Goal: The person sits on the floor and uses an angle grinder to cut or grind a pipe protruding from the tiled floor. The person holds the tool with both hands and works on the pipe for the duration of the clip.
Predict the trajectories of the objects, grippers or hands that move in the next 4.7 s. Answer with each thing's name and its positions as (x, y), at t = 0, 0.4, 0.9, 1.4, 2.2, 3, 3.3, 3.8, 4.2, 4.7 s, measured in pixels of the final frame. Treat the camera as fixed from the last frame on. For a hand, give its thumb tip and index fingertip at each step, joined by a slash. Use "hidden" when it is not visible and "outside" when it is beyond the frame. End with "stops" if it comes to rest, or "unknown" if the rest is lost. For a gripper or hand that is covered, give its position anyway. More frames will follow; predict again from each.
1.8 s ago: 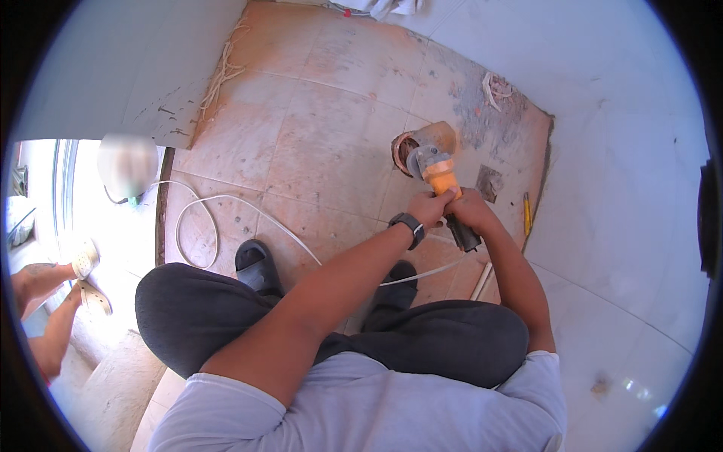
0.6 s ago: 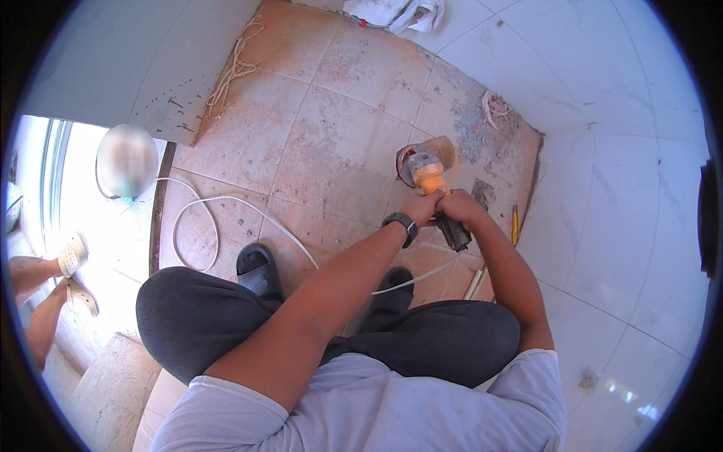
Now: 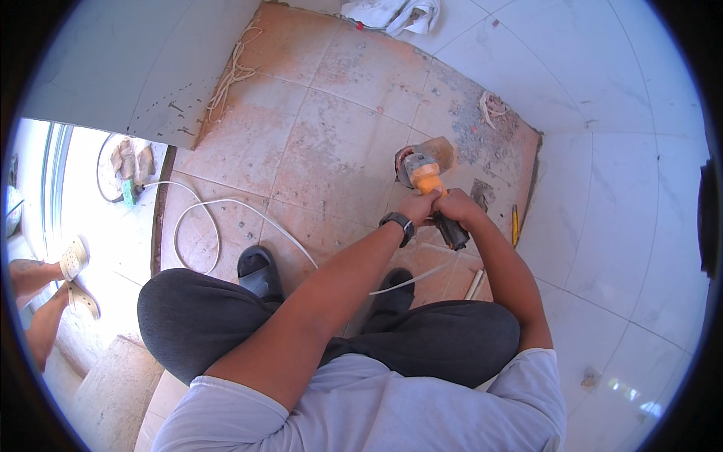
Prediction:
orange angle grinder: (427, 181) (427, 180) (477, 205) (480, 204) (447, 191) (438, 188) stops
curved orange pipe fragment: hidden hidden (399, 169) (397, 139) (314, 100) stops
left hand: (439, 187)/(440, 197) (439, 188)/(439, 198) (403, 168)/(395, 166) (389, 142)/(378, 144) (438, 215)/(423, 214) (452, 200)/(431, 201) stops
right hand: (430, 208)/(437, 210) (430, 210)/(437, 210) (460, 227)/(464, 222) (464, 222)/(465, 217) (443, 215)/(447, 198) (439, 209)/(441, 194) stops

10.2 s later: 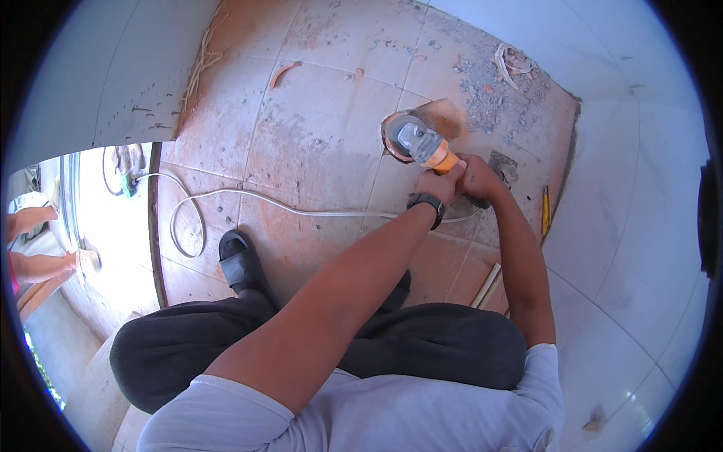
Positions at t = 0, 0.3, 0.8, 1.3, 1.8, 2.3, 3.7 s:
orange angle grinder: (443, 159) (443, 158) (445, 159) (445, 159) (446, 160) (445, 161) (488, 164)
left hand: (461, 165)/(440, 172) (461, 165)/(440, 173) (461, 166)/(440, 172) (463, 167)/(440, 171) (463, 167)/(439, 173) (464, 168)/(442, 171) (361, 132)/(373, 128)
right hand: (449, 185)/(449, 165) (451, 186)/(450, 167) (452, 187)/(449, 167) (453, 188)/(448, 168) (452, 188)/(448, 168) (452, 186)/(449, 168) (471, 189)/(477, 178)

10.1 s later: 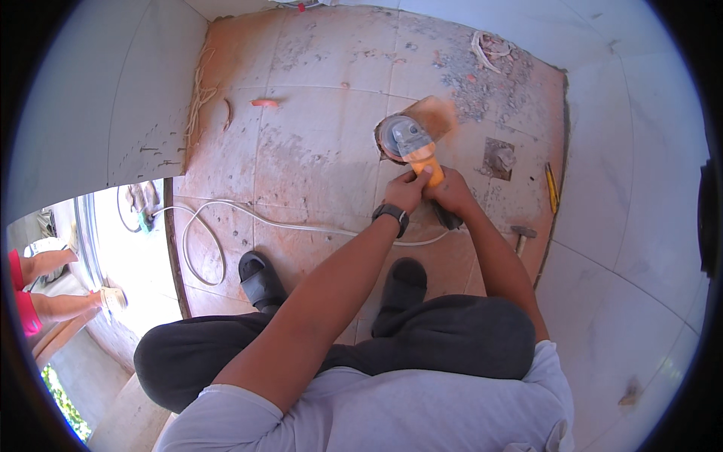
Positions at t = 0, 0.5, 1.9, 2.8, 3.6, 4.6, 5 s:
orange angle grinder: (424, 163) (423, 165) (448, 167) (360, 152) (370, 153) stops
left hand: (430, 167)/(421, 174) (429, 169)/(420, 175) (458, 185)/(447, 181) (349, 171)/(351, 162) (361, 161)/(362, 159) stops
right hand: (422, 191)/(429, 178) (423, 192)/(429, 178) (441, 193)/(443, 182) (331, 157)/(348, 166) (345, 152)/(358, 158) stops

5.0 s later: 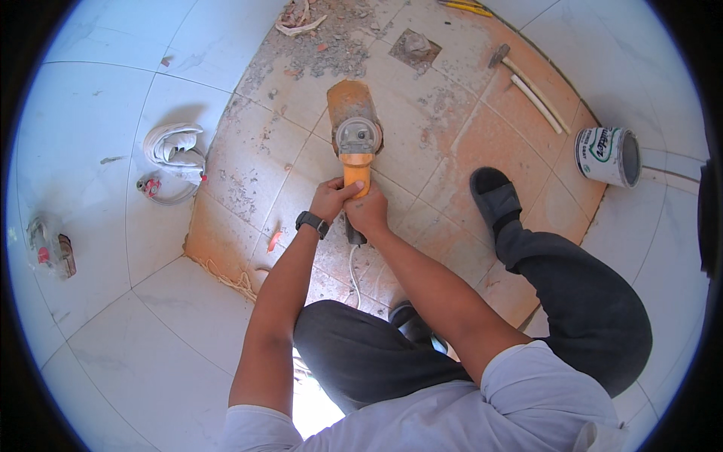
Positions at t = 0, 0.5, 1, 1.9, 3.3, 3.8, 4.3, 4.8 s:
orange angle grinder: (357, 171) (358, 172) (358, 172) (358, 172) (358, 170) (356, 174) (309, 214) (303, 215)
left hand: (360, 183)/(359, 180) (361, 183)/(360, 181) (361, 183)/(360, 182) (361, 184)/(361, 183) (361, 180)/(362, 178) (361, 187)/(361, 181) (312, 256)/(311, 230) (341, 286)/(313, 265)
right hand: (347, 193)/(358, 184) (344, 193)/(358, 185) (346, 194)/(359, 186) (345, 194)/(361, 188) (349, 190)/(361, 181) (345, 201)/(361, 185) (311, 246)/(320, 223) (299, 247)/(313, 229)

